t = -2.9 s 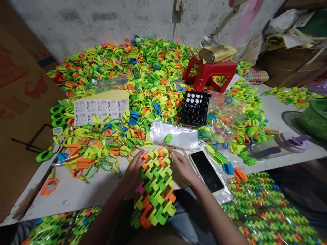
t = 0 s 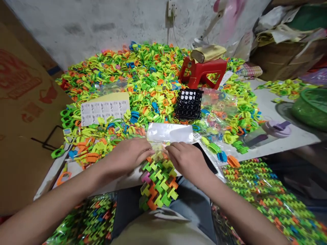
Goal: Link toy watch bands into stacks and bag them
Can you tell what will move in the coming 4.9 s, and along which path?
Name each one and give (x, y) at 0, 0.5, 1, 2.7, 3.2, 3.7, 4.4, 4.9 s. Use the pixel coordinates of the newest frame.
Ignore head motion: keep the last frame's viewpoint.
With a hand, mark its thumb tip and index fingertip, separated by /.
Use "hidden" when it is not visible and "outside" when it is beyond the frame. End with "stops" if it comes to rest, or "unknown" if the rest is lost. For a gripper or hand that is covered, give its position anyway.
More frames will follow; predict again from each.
black rack filled with colorful toy watches: (158, 180) (158, 180) (158, 180) (157, 177) (158, 187) (159, 196) (156, 197) (155, 195)
clear plastic bag: (158, 151) (155, 153) (157, 111) (158, 151) (160, 162) (161, 169) (158, 175) (157, 176)
left hand: (153, 151)/(148, 156) (152, 166)/(148, 167) (131, 92)/(126, 100) (148, 157)/(147, 157) (149, 165)/(147, 160) (152, 171)/(151, 165) (148, 172)/(148, 168) unknown
right hand: (165, 154)/(167, 152) (169, 164)/(165, 162) (190, 105)/(187, 103) (169, 158)/(170, 152) (173, 156)/(166, 158) (166, 162)/(166, 161) (166, 174)/(163, 167) (166, 172)/(163, 168)

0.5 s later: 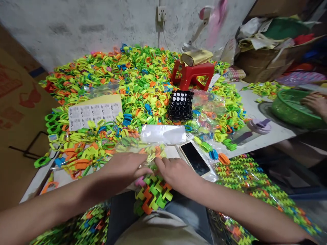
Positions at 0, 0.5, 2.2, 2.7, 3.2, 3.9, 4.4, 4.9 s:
black rack filled with colorful toy watches: (153, 187) (153, 187) (151, 180) (153, 189) (154, 199) (150, 200) (150, 199) (152, 199)
clear plastic bag: (148, 155) (149, 113) (152, 153) (154, 165) (156, 171) (152, 178) (152, 178) (154, 181)
left hand: (145, 169)/(141, 170) (122, 95)/(117, 103) (142, 160)/(141, 160) (143, 168)/(142, 163) (146, 174)/(145, 168) (143, 175)/(143, 171) unknown
right hand: (162, 166)/(158, 164) (181, 106)/(178, 105) (163, 160)/(165, 153) (167, 157)/(161, 159) (161, 164)/(161, 163) (160, 176)/(158, 169) (161, 174)/(158, 170) (162, 171)/(154, 173)

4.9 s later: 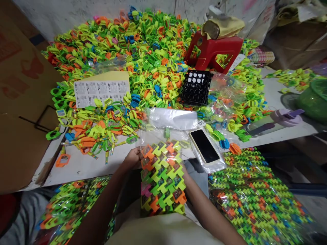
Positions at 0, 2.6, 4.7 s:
clear plastic bag: (162, 162) (160, 170) (160, 179)
left hand: (150, 155)/(149, 152) (148, 176)/(146, 173) unknown
right hand: (171, 153)/(162, 155) (171, 171)/(169, 172) (184, 223)/(192, 227)

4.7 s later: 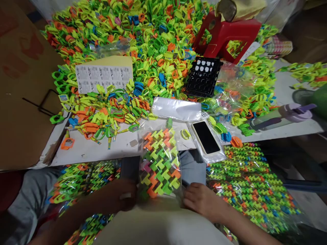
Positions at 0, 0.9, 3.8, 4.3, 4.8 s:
black rack filled with colorful toy watches: (160, 163) (146, 108) (147, 131) stops
clear plastic bag: (160, 165) (147, 106) (145, 139) stops
right hand: (181, 203)/(188, 207) (196, 84)/(205, 98) unknown

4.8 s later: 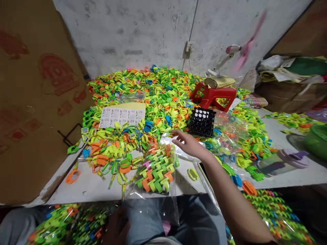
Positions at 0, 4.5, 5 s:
black rack filled with colorful toy watches: (157, 169) hidden (92, 197)
clear plastic bag: (155, 178) hidden (93, 195)

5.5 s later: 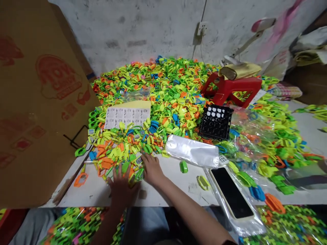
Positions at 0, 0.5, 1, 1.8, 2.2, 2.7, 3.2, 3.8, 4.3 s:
black plastic grid rack: (216, 122) (216, 122) (216, 122) (216, 119) (171, 186) (171, 191) (171, 191) (173, 192) (171, 209)
green toy watch: hidden hidden hidden hidden hidden (156, 162) (164, 166) (183, 175) (179, 182)
green toy watch: hidden hidden hidden hidden hidden (136, 178) (142, 173) (162, 162) (156, 176)
left hand: (138, 179)/(130, 165) (138, 177)/(129, 164) (138, 177)/(132, 164) (143, 185)/(142, 174) (139, 185)/(136, 178) (132, 186)/(132, 184) (153, 177)/(152, 176) (165, 165)/(163, 166) (158, 182)/(158, 179)
right hand: (145, 170)/(141, 156) (142, 143)/(145, 136) (184, 133)/(185, 122) (225, 125)/(221, 117) (166, 210)/(165, 196) (148, 171)/(147, 166) (169, 175)/(171, 167) (173, 175)/(176, 174) (168, 187)/(167, 186)

